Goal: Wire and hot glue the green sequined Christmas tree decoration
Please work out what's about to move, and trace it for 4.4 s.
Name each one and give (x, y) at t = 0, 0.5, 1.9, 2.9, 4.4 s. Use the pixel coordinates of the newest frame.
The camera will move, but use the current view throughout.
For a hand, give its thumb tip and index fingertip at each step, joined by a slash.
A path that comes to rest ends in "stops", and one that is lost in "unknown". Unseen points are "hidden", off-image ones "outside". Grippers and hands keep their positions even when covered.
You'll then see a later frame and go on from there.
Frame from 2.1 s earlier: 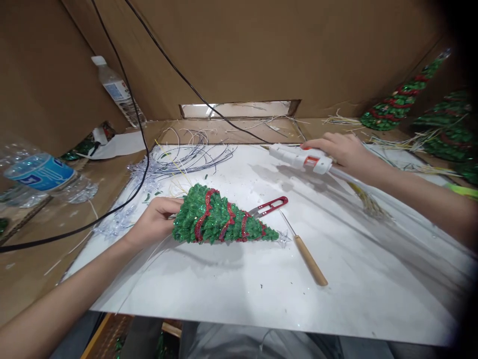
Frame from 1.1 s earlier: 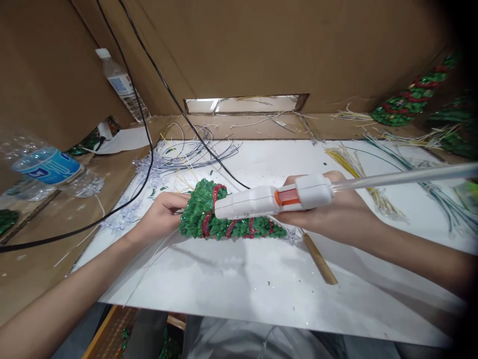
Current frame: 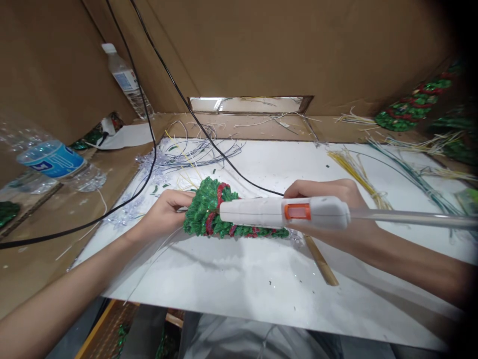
white hot glue gun with orange trigger: (285, 211) (290, 213) (287, 194) (293, 205) (303, 228)
left hand: (212, 218)/(202, 227) (210, 217)/(209, 223) (209, 217)/(208, 225) (199, 214)/(208, 218) (196, 227)/(197, 230)
right hand: (287, 214)/(292, 214) (290, 212)/(294, 213) (290, 207)/(305, 206) (292, 211)/(311, 220) (299, 211)/(302, 217)

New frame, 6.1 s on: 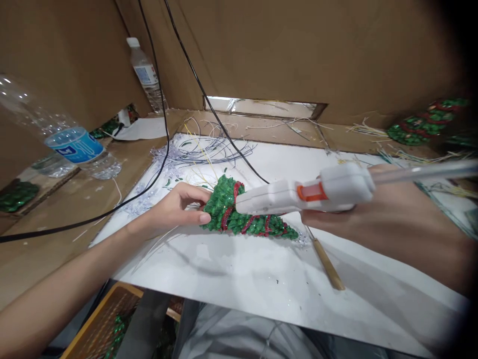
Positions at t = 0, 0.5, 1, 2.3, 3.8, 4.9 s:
white hot glue gun with orange trigger: hidden (334, 171) (350, 184) (310, 221) (325, 198) (317, 222)
left hand: (212, 219)/(211, 221) (212, 220)/(216, 218) (211, 218)/(215, 218) (214, 220)/(221, 215) (213, 220)/(216, 217) (213, 219)/(217, 217)

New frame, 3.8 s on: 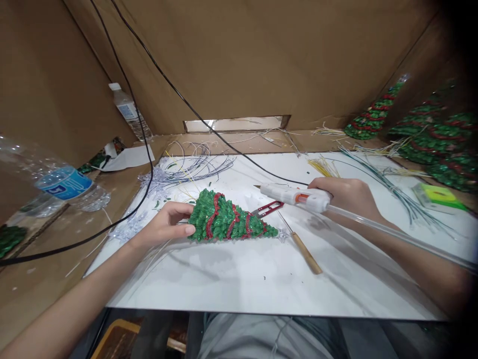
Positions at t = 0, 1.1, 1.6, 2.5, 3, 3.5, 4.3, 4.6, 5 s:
green sequined Christmas tree with red garland: (226, 219) (226, 220) (225, 219) (224, 219) (224, 218) (225, 221) (222, 234) stops
white hot glue gun with orange trigger: (297, 196) (290, 218) (301, 201) (297, 187) stops
left hand: (197, 231)/(203, 229) (198, 230)/(204, 229) (198, 230)/(206, 223) (200, 203)/(201, 211) (211, 201)/(200, 203) (210, 212)/(205, 214) (200, 248)/(202, 251) (201, 248)/(207, 229) (202, 231)/(202, 230)
right hand: (313, 199)/(311, 198) (291, 220)/(298, 223) (299, 201)/(306, 206) (312, 189)/(310, 181) (313, 190)/(310, 181) (315, 191)/(310, 181) (315, 190)/(311, 178) (319, 195)/(307, 176) (318, 190)/(308, 176)

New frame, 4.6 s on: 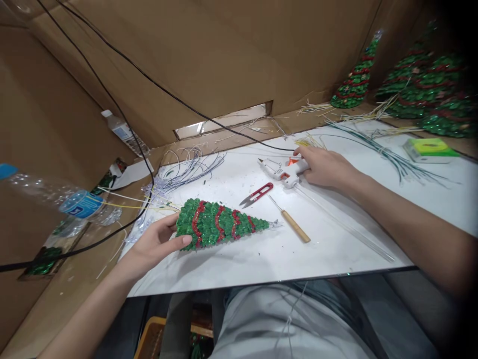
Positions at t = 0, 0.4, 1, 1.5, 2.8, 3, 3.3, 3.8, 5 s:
green sequined Christmas tree with red garland: (214, 224) (215, 224) (215, 223) (206, 212) (206, 217) (206, 224) (206, 230) (207, 225) (226, 220)
left hand: (195, 237)/(200, 221) (192, 222)/(197, 223) (189, 222)/(192, 218) (169, 216)/(160, 212) (167, 221)/(165, 215) (167, 225)/(165, 221) (161, 238)/(157, 231) (164, 233)/(157, 233) (133, 220)/(130, 223)
right hand: (307, 172)/(294, 157) (304, 168)/(293, 157) (274, 225)/(270, 226) (259, 199)/(254, 198) (260, 205)/(263, 206) (264, 211)/(267, 213) (270, 220)/(272, 225) (273, 228)/(274, 234) (295, 229)/(292, 228)

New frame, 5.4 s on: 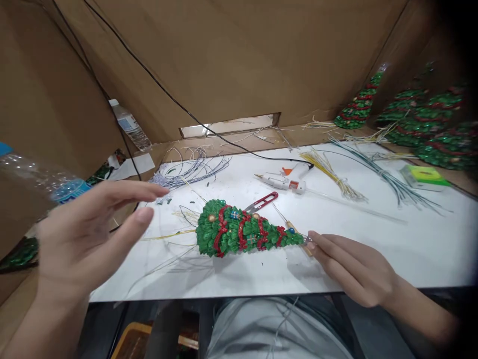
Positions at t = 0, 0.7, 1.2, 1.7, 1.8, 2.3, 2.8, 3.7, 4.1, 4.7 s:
green sequined Christmas tree with red garland: (240, 230) (258, 213) (260, 216) (262, 220) (262, 220) (264, 219) stops
left hand: (158, 206)/(152, 198) (227, 190)/(235, 189) (218, 203)/(238, 193) (210, 222)/(242, 196) (210, 221)/(238, 196) (213, 221)/(241, 192) (212, 220)/(241, 192) (209, 224)/(240, 196) (214, 222)/(239, 198) (217, 225)/(238, 198)
right hand: (318, 252)/(310, 254) (319, 228)/(316, 229) (321, 225)/(318, 226) (325, 221)/(320, 225) (325, 222)/(323, 224) stops

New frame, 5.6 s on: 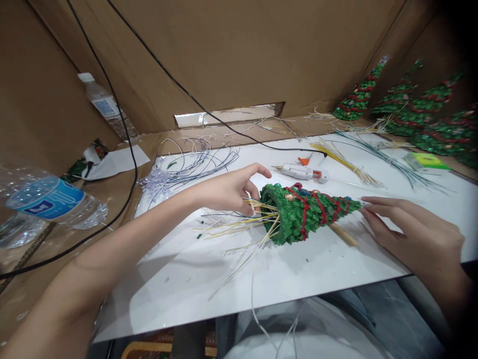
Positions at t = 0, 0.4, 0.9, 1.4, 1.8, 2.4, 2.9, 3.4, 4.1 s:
green sequined Christmas tree with red garland: (304, 210) (304, 210) (304, 211) (304, 210) (304, 210) (304, 212) (294, 212) (289, 180) (286, 184)
left hand: (255, 215)/(271, 182) (255, 216)/(270, 182) (257, 215)/(271, 186) (260, 216)/(270, 187) (260, 215)/(270, 182) (260, 218)/(266, 180) (247, 215)/(253, 178) (256, 188)/(239, 169) (258, 196)/(242, 180)
right hand: (362, 211)/(367, 211) (362, 211)/(367, 211) (364, 211)/(368, 212) (362, 211)/(365, 211) (362, 212)/(366, 212) (362, 210)/(365, 206) (366, 218)/(348, 206) (379, 149)/(352, 156) (385, 128)/(353, 148)

